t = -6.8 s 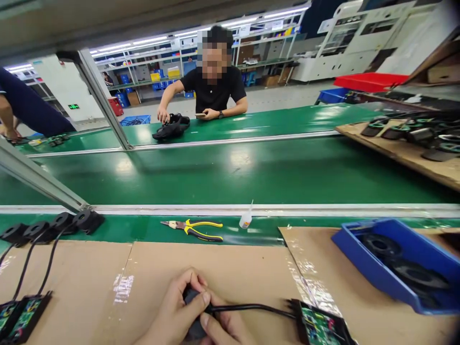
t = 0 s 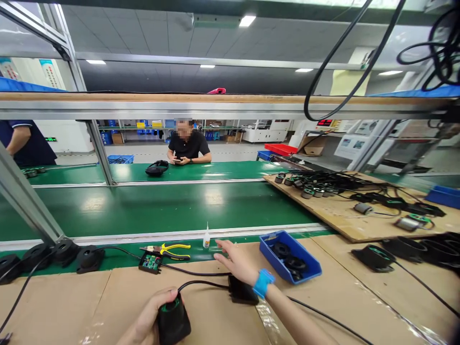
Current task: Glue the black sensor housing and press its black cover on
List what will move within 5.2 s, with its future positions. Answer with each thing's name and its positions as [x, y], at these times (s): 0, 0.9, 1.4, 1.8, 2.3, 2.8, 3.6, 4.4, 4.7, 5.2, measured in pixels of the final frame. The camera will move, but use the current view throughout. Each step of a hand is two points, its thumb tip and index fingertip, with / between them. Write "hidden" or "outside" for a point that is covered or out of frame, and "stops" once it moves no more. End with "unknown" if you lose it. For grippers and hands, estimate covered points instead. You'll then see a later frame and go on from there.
small white glue bottle: [206, 239] [231, 286] [223, 285] [211, 296] [209, 296] [207, 299] [207, 298] [207, 300] stops
left hand: [179, 288]/[183, 302] [191, 339]/[183, 297] [192, 341]/[183, 295] [190, 338]/[183, 292] [188, 335]/[182, 295] [186, 330]/[182, 295] stops
right hand: [216, 256]/[213, 244] [231, 281]/[227, 281] [217, 280]/[215, 281] [201, 299]/[201, 290] [199, 298]/[198, 289] [199, 301]/[196, 294] [200, 299]/[196, 293] [201, 303]/[197, 294] stops

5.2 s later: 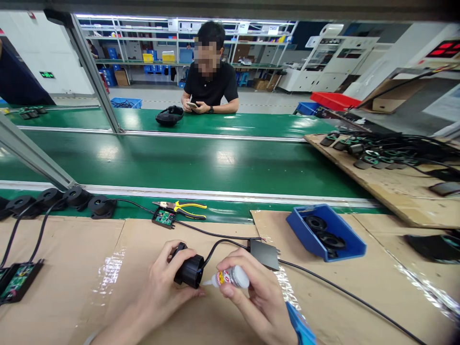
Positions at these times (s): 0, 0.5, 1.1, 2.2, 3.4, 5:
black sensor housing with cable and control box: [188, 267] [188, 268] [209, 294] [210, 297] [199, 280] [186, 264]
small white glue bottle: [231, 278] [232, 280] [238, 282] [232, 282] [266, 253] [224, 203]
left hand: [197, 285]/[195, 256] [200, 286]/[195, 253] [215, 321]/[212, 278] [216, 328]/[214, 281] [211, 305]/[202, 266] [201, 282]/[187, 238]
right hand: [224, 281]/[220, 272] [226, 283]/[222, 272] [232, 288]/[227, 275] [226, 286]/[221, 273] [261, 252]/[257, 240] unknown

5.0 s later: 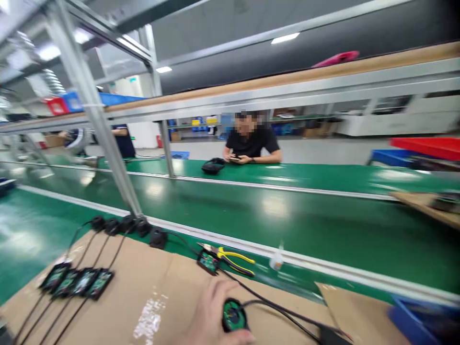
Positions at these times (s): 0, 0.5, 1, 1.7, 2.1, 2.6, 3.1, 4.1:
black sensor housing with cable and control box: [234, 317] [232, 321] [234, 314] [238, 309] [239, 308] [240, 307] [244, 305] [235, 313]
round black cover: hidden hidden outside [235, 303] [236, 305] [238, 306] [242, 303] [234, 310]
left hand: [254, 344]/[236, 285] outside/[243, 295] outside/[259, 337] [233, 313]/[241, 299] [234, 319]/[243, 307] [236, 323]/[247, 308] [241, 312]/[251, 310] [243, 293]/[240, 301]

